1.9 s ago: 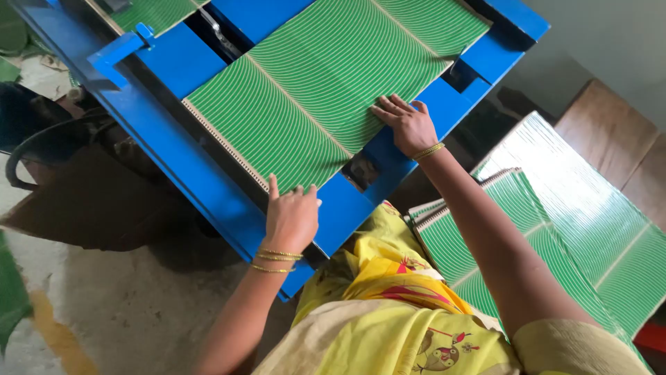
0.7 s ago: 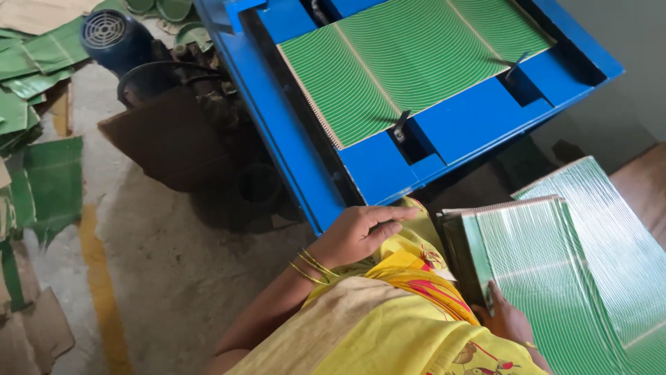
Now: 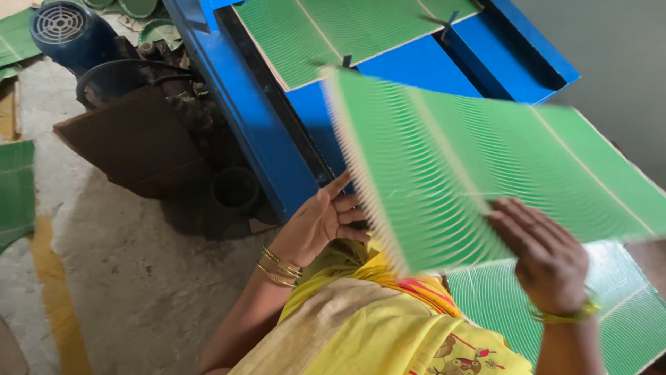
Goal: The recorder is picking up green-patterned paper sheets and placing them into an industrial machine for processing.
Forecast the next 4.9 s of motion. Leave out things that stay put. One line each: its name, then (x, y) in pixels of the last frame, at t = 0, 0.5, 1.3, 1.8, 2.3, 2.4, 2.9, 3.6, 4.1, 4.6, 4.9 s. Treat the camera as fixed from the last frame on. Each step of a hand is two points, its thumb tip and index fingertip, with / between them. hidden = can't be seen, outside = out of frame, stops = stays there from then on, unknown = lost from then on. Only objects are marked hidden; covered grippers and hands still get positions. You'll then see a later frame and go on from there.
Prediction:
green leaf-patterned paper sheet: (484, 172) (455, 169) (473, 161) (482, 153) (490, 106) (465, 61) (399, 30) (390, 74) (393, 55) stops
green leaf-patterned paper sheet: (510, 312) (510, 312) (510, 312) (510, 312) (510, 312) (510, 312) (510, 312) (510, 312) (592, 261) (656, 190) (498, 198)
left hand: (322, 189)/(357, 174) (324, 221)/(338, 191) (334, 195)/(309, 160) (348, 242)/(326, 162) (342, 230)/(313, 148) (326, 186)/(292, 123) (317, 120)/(307, 88) (352, 177)/(351, 154) (378, 175)/(368, 141) (382, 190)/(375, 156) (318, 164)/(355, 155)
right hand: (521, 232)/(489, 212) (481, 231)/(462, 206) (530, 224)/(516, 188) (552, 216)/(540, 186) (559, 161)/(550, 129) (535, 113)/(521, 73) (433, 60)/(418, 40) (458, 204)/(476, 177) (454, 267)/(485, 250) (586, 216)/(592, 189) (451, 245)/(433, 220)

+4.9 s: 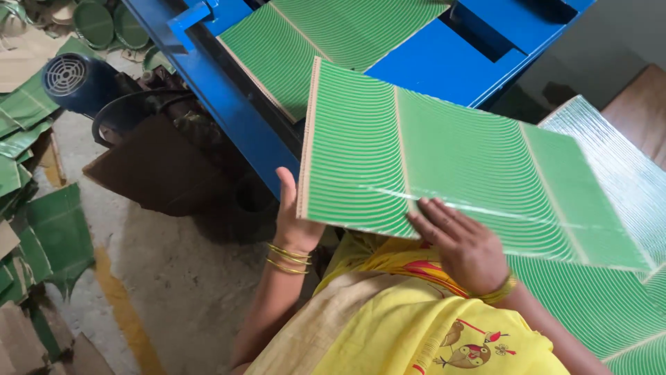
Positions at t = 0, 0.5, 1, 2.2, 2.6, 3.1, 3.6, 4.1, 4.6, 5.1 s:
green leaf-patterned paper sheet: (463, 177) (462, 168) (451, 148) (424, 135) (432, 100) (350, 10) (354, 45) (347, 54) stops
green leaf-patterned paper sheet: (562, 307) (562, 307) (562, 307) (562, 307) (562, 307) (562, 307) (562, 307) (562, 307) (566, 240) (596, 220)
left hand: (287, 174)/(327, 155) (307, 205)/(320, 182) (300, 185)/(313, 170) (299, 239)/(282, 161) (305, 233)/(276, 155) (270, 134)/(246, 96) (300, 154)/(302, 142) (320, 180)/(323, 157) (380, 186)/(389, 160) (356, 209)/(366, 182)
right hand: (444, 228)/(418, 206) (494, 246)/(474, 209) (516, 214)/(497, 175) (540, 195)/(531, 157) (546, 157)/(542, 123) (428, 29)/outside (417, 81)/(393, 55) (453, 145)/(455, 114) (470, 263)/(498, 224) (576, 214)/(576, 197)

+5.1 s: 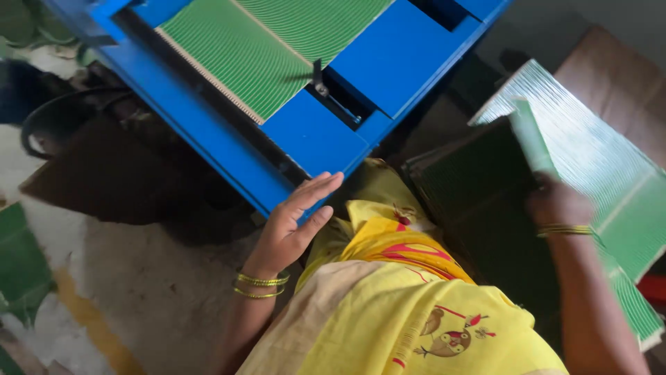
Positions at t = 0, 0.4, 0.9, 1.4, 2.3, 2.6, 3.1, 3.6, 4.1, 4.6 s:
green leaf-patterned paper sheet: (562, 198) (442, 145) (381, 167) (373, 140) (362, 149) (362, 140) (337, 62) (303, 15) (309, 26) (107, 49)
green leaf-patterned paper sheet: (489, 240) (489, 240) (489, 240) (489, 240) (489, 240) (489, 240) (489, 240) (489, 240) (489, 240) (496, 218)
left hand: (331, 210)/(339, 181) (249, 176)/(285, 152) (262, 221)/(267, 176) (253, 213)/(254, 175) (245, 231)/(271, 176) (254, 236)/(271, 172) (254, 213)/(241, 150) (252, 143)/(240, 113) (295, 181)/(291, 189) (353, 237)/(370, 218)
right hand: (539, 191)/(538, 174) (454, 173)/(429, 165) (427, 214)/(393, 198) (486, 173)/(473, 148) (495, 166)/(480, 141) (506, 159)/(496, 132) (476, 80)/(465, 52) (370, 43)/(350, 24) (410, 120)/(397, 94) (444, 252)/(469, 219)

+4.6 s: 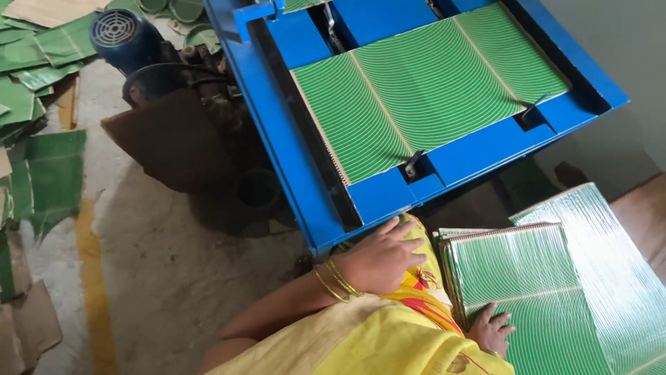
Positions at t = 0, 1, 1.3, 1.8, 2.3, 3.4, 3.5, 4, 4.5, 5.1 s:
green leaf-patterned paper sheet: (531, 312) (597, 228) (474, 226) (481, 199) (495, 208) (553, 193) (564, 177) (460, 53) (438, 79) (441, 94)
left hand: (400, 269)/(422, 259) (394, 252)/(413, 217) (337, 190)/(372, 182) (321, 196)/(339, 201) (342, 198)/(331, 164) (391, 228)/(375, 185) (393, 237)/(377, 178) (348, 162)/(311, 113) (370, 171)/(371, 155) (395, 209)/(400, 163)
right hand: (461, 324)/(498, 302) (625, 286)/(623, 259) (498, 297)/(471, 260) (522, 277)/(518, 235) (540, 274)/(525, 231) (620, 260)/(611, 237) (629, 245)/(627, 226) (517, 80)/(515, 64) (473, 129)/(453, 103) (487, 244)/(508, 209)

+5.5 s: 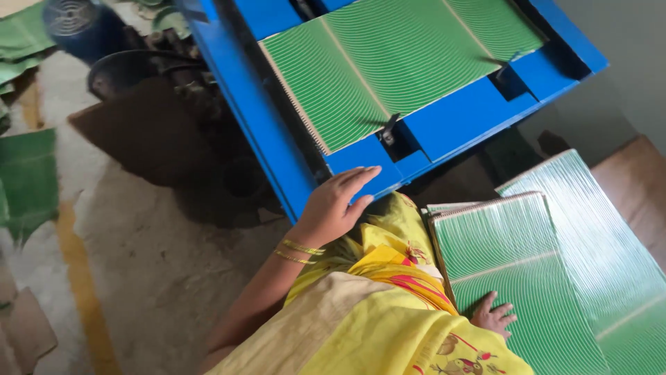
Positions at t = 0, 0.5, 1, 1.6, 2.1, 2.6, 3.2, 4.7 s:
green leaf-patterned paper sheet: (515, 297) (520, 284) (584, 253) (474, 210) (500, 158) (518, 180) (530, 129) outside
left hand: (371, 198)/(378, 167) (358, 209)/(364, 181) (329, 203)/(337, 176) (336, 191)/(358, 179) (344, 200)/(356, 178) (351, 205)/(341, 162) (352, 198)/(331, 142) (409, 227)/(407, 186)
right hand: (479, 313)/(499, 289) (485, 312)/(498, 286) (600, 293)/(602, 283) (482, 255)/(462, 226) (552, 237)/(550, 205) (559, 240)/(553, 216) (565, 178)/(563, 156) (469, 299)/(513, 273)

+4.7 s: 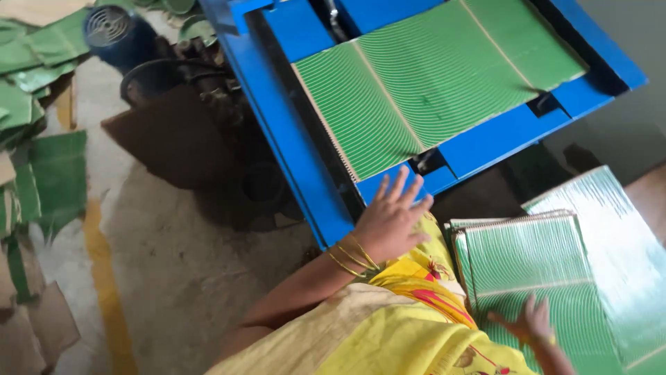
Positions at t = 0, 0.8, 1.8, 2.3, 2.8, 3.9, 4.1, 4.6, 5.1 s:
green leaf-patterned paper sheet: (536, 307) (535, 308) (468, 225) (476, 204) (493, 199) (455, 60) (427, 26) (440, 65) (431, 72)
left hand: (430, 240)/(429, 198) (404, 271)/(409, 226) (349, 196)/(359, 176) (338, 193)/(350, 183) (338, 197)/(358, 176) (345, 156)/(316, 112) (335, 119)/(306, 85) (360, 148)/(355, 145) (394, 186)/(399, 167)
right hand: (489, 315)/(536, 290) (481, 308)/(492, 294) (446, 267)/(433, 234) (534, 263)/(529, 219) (552, 251)/(541, 218) (526, 99)/(515, 61) (494, 67)/(477, 33) (467, 115)/(454, 90) (476, 255)/(490, 223)

